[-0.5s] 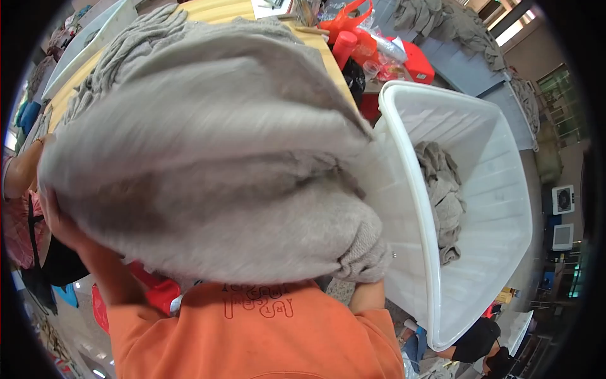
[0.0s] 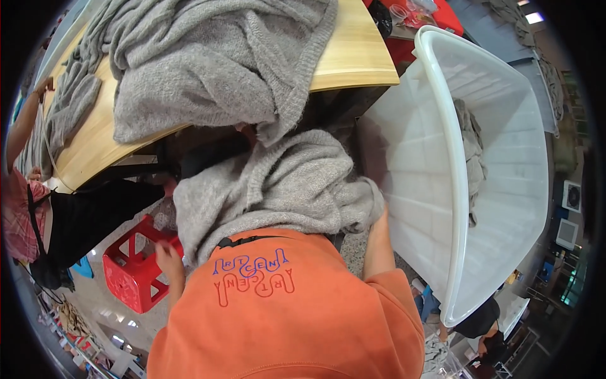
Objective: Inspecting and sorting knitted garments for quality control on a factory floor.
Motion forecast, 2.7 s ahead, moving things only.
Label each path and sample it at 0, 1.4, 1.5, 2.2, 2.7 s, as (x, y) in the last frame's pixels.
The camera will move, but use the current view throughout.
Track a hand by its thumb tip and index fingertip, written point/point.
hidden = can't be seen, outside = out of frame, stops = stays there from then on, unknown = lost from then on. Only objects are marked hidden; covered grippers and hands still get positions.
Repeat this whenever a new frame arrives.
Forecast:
grey knitted sweater: (279, 188) (261, 190) (261, 189) (294, 188) (296, 182)
left hand: (169, 243)/(167, 242) (251, 200)/(249, 198) (251, 200)/(249, 197) (234, 188)/(242, 183) (241, 187)/(247, 182)
right hand: (382, 184)/(375, 182) (256, 192)/(260, 192) (257, 193)/(262, 193) (329, 151)/(333, 143) (333, 175)/(338, 169)

